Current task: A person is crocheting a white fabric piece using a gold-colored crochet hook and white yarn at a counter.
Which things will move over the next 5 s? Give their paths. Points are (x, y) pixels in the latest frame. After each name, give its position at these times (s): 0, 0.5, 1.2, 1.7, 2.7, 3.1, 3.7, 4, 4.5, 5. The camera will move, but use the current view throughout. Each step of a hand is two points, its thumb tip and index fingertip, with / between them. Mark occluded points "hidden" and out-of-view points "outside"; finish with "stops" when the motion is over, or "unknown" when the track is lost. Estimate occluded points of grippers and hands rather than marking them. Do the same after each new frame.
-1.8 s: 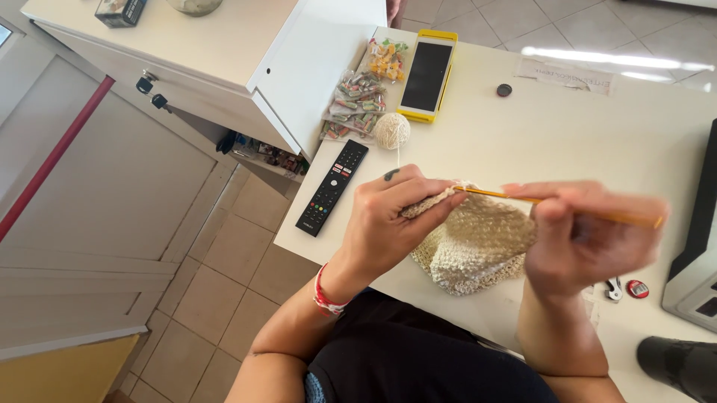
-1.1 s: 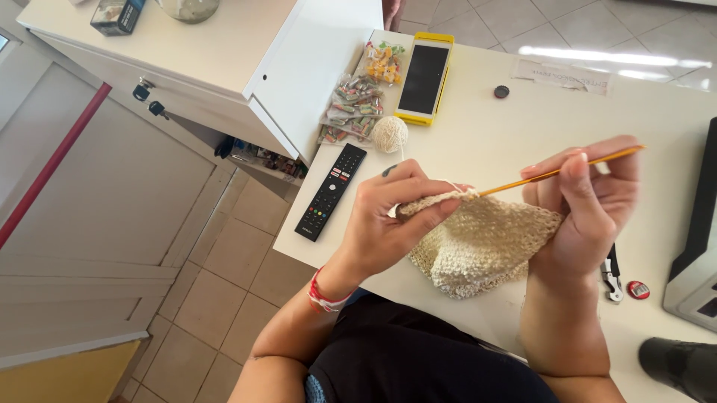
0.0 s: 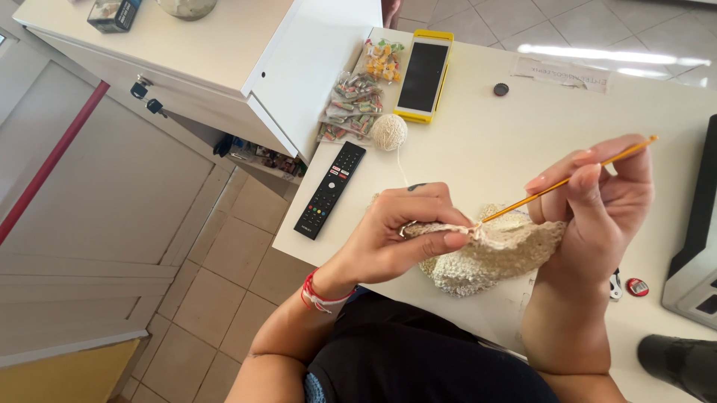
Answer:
gold crochet hook: (563, 182) (529, 172) (488, 217) (563, 174) (553, 172) (529, 176) (532, 221) (469, 194) (537, 159) (481, 198)
white crocheted fabric piece: (491, 249) (478, 246) (455, 242) (476, 241) (479, 249) (473, 241) (462, 239) (452, 241) (470, 237) (452, 239)
left hand: (464, 240)/(472, 235) (465, 220)/(468, 215) (455, 195)/(453, 180) (451, 200)/(459, 183) (453, 221)/(461, 220) (460, 203)/(459, 208) (451, 191)/(455, 166) (453, 193)/(447, 172) (445, 191)/(454, 171) (456, 186)/(454, 164)
right hand: (591, 167)/(583, 169) (551, 156)/(552, 166) (481, 215)/(495, 216) (589, 163)/(588, 166) (580, 159)/(571, 162) (548, 164)/(557, 174) (526, 217)/(551, 216) (458, 197)/(471, 197) (558, 142)/(560, 148) (476, 200)/(486, 196)

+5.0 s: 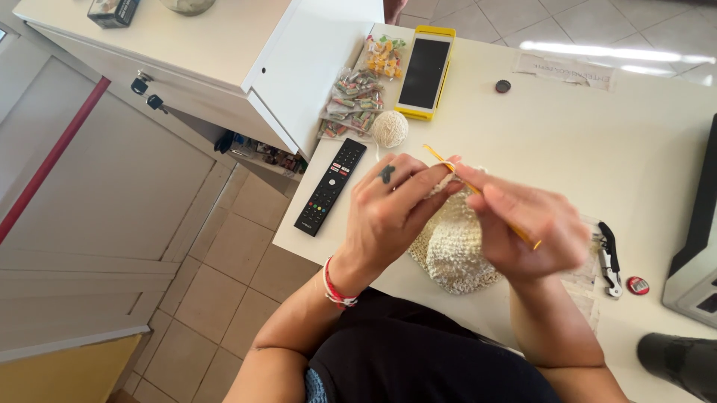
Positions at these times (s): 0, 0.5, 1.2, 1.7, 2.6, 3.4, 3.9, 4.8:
gold crochet hook: (482, 195) (539, 168) (535, 166) (550, 184) (517, 199) (551, 227) (540, 236) (519, 246)
white crocheted fabric piece: (453, 236) (475, 240) (477, 241) (474, 237) (463, 238) (468, 229) (462, 231) (456, 232)
left hand: (457, 183)/(455, 161) (443, 199)/(448, 216) (444, 200)/(449, 218) (436, 186)/(465, 166) (455, 198)/(464, 175) (446, 183)/(446, 162) (443, 180)/(449, 162) (435, 179)/(444, 166)
right hand: (477, 196)/(487, 193) (567, 156)/(560, 162) (562, 145)/(559, 162) (566, 182)/(571, 177) (521, 190)/(508, 182) (555, 231)/(576, 227) (541, 239)/(573, 241) (519, 247)/(543, 248)

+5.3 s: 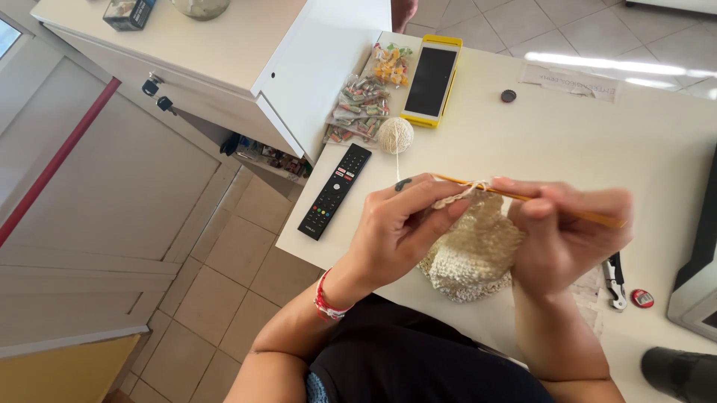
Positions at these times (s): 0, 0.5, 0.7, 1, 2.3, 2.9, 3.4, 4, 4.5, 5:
gold crochet hook: (529, 199) (540, 188) (493, 233) (531, 194) (558, 245) (538, 254) (523, 200) (540, 210) (540, 189) (547, 177)
white crocheted fabric piece: (470, 244) (471, 242) (456, 243) (476, 247) (470, 239) (465, 240) (468, 242) (465, 236) (474, 246) (479, 245)
left hand: (461, 208)/(465, 190) (455, 197)/(460, 167) (449, 188)/(449, 178) (466, 222)/(473, 196) (454, 196)/(453, 181) (451, 195)/(456, 177) (454, 200)/(457, 185) (440, 185)/(443, 155) (462, 218)/(464, 200) (458, 215)/(461, 202)
right hand: (538, 200)/(548, 198) (564, 186)/(572, 191) (498, 235)/(509, 230) (555, 194)/(564, 188) (562, 242)/(591, 244) (537, 255)/(562, 252) (526, 195)/(542, 203) (551, 205)/(518, 214) (569, 189)/(562, 181) (578, 165)/(567, 168)

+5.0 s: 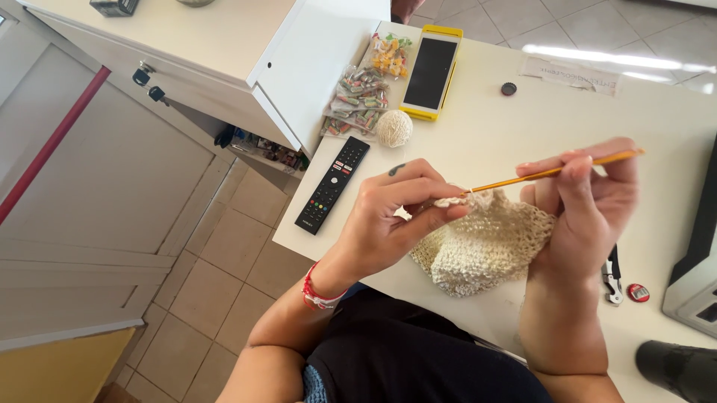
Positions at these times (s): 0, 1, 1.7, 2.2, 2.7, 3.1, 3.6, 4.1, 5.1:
gold crochet hook: (551, 172) (544, 190) (490, 221) (556, 179) (544, 171) (563, 191) (488, 226) (554, 181) (513, 191)
white crocheted fabric piece: (482, 241) (475, 242) (458, 238) (482, 247) (480, 247) (477, 240) (456, 240) (475, 240) (461, 239)
left hand: (461, 211)/(463, 198) (459, 204)/(454, 197) (451, 178)/(447, 176) (464, 222)/(461, 229) (449, 216)/(459, 217) (459, 202)/(467, 185) (450, 189)/(455, 177) (458, 203)/(456, 203) (458, 196)/(457, 185)
right hand: (584, 160)/(571, 163) (567, 195)/(571, 184) (489, 225)/(506, 223) (584, 172)/(576, 175) (571, 153)/(560, 165) (581, 189)/(589, 183) (484, 231)/(507, 227) (578, 181)/(577, 173) (511, 192)/(510, 189)

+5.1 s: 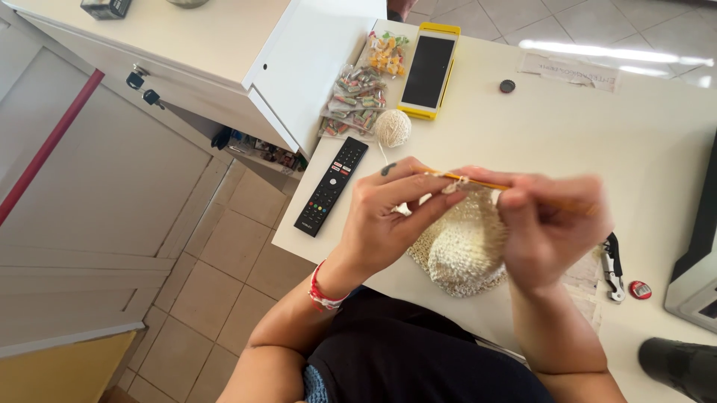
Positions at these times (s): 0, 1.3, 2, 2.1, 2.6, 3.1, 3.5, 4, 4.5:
gold crochet hook: (513, 191) (567, 203) (489, 222) (486, 206) (570, 173) (517, 239) (547, 185) (552, 170) (506, 242)
white crocheted fabric piece: (462, 241) (472, 239) (461, 245) (460, 248) (482, 245) (460, 243) (477, 249) (489, 255) (465, 253)
left hand: (458, 196)/(457, 186) (456, 196)/(455, 184) (455, 185)/(450, 184) (460, 189)/(463, 170) (457, 202)/(460, 198) (450, 175)/(449, 157) (465, 210)/(468, 193) (463, 228)/(468, 227) (458, 183)/(455, 169)
right hand: (511, 193)/(510, 189) (577, 203)/(588, 196) (488, 227)/(502, 222) (489, 207)/(491, 206) (603, 161)/(595, 171) (516, 237)/(519, 230) (575, 185)/(571, 179) (582, 150)/(567, 164) (505, 243)/(524, 243)

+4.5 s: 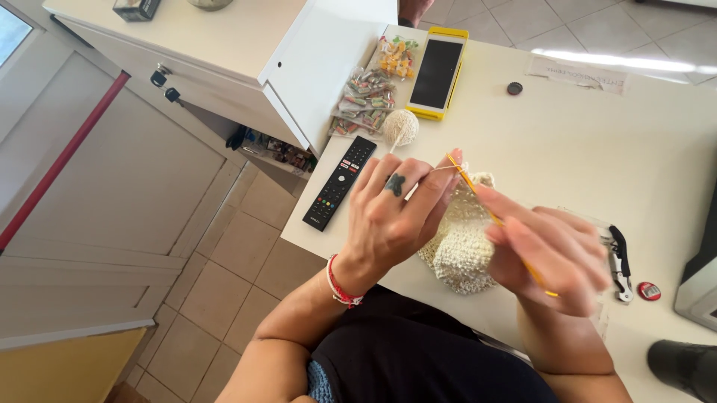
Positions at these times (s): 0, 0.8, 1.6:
gold crochet hook: (501, 225) (528, 150) (512, 176)
white crocheted fabric piece: (463, 238) (466, 232) (446, 230)
left hand: (456, 171)/(453, 158) (459, 184)/(464, 176) (492, 177)/(515, 157)
right hand: (500, 227)/(517, 225) (546, 141)/(552, 156) (497, 182)/(500, 154)

